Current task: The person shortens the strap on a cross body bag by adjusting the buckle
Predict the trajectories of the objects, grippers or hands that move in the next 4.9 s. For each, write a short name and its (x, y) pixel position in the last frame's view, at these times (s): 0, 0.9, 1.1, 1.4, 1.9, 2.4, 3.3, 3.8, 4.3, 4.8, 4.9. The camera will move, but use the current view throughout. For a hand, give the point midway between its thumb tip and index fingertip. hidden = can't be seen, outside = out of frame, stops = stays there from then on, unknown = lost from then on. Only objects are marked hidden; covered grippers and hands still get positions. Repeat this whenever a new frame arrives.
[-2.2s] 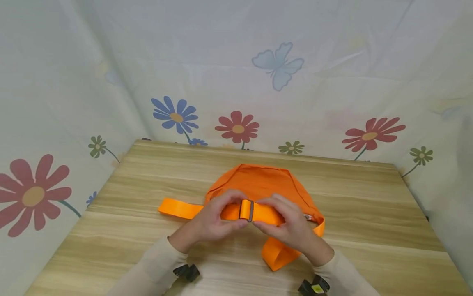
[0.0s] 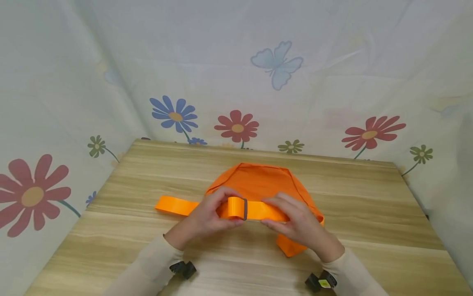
left hand: (238, 209) (242, 216) (241, 216) (236, 214) (219, 209) (198, 212) (244, 211) (243, 210) stops
right hand: (256, 212) (247, 215) (247, 214) (250, 214) (255, 212) (251, 213) (260, 213) (261, 214) (255, 214) stops

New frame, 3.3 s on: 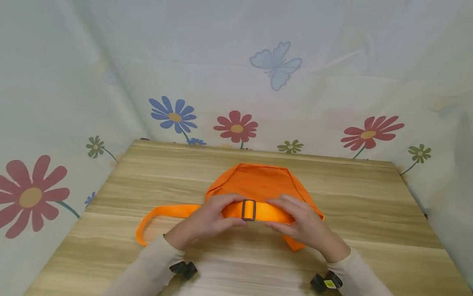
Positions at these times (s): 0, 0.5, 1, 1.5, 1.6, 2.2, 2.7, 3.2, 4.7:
right hand: (259, 213) (261, 214) (255, 214) (251, 214) (253, 213) (256, 213) (250, 214) (257, 212) (247, 216)

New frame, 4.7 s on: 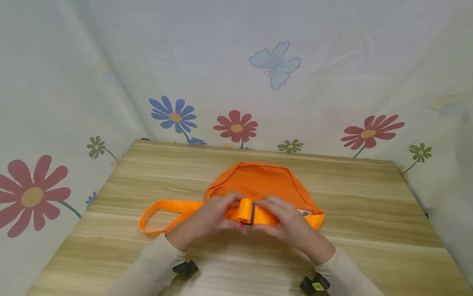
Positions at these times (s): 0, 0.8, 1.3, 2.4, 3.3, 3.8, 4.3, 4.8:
left hand: (242, 216) (235, 213) (211, 211) (246, 212) (242, 209) (245, 210) (248, 211) (244, 208)
right hand: (247, 215) (250, 214) (252, 213) (249, 213) (255, 214) (253, 215) (251, 214) (258, 211)

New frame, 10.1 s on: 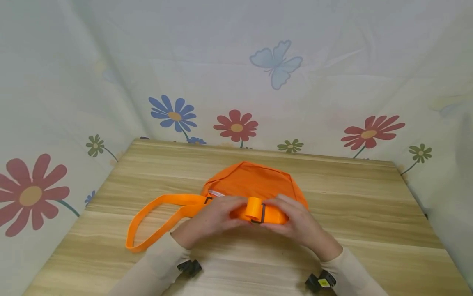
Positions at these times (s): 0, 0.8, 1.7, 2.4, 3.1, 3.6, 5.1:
left hand: (247, 214) (225, 210) (205, 208) (256, 212) (253, 210) stops

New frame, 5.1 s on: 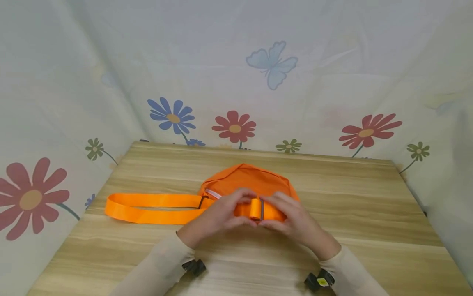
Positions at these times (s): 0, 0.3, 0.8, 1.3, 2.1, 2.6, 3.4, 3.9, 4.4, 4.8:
orange crossbody bag with strap: (249, 192) (249, 193) (248, 193) (248, 194) (251, 193) (254, 192) (258, 191) (260, 189) (262, 190) (267, 190)
left hand: (252, 209) (249, 211) (243, 211) (231, 209) (247, 207) (240, 206) (220, 208) (203, 205) (198, 206) (201, 211)
right hand: (254, 211) (254, 211) (257, 212) (261, 210) (260, 206) (274, 203) (309, 200) (327, 198) (335, 201) (335, 203)

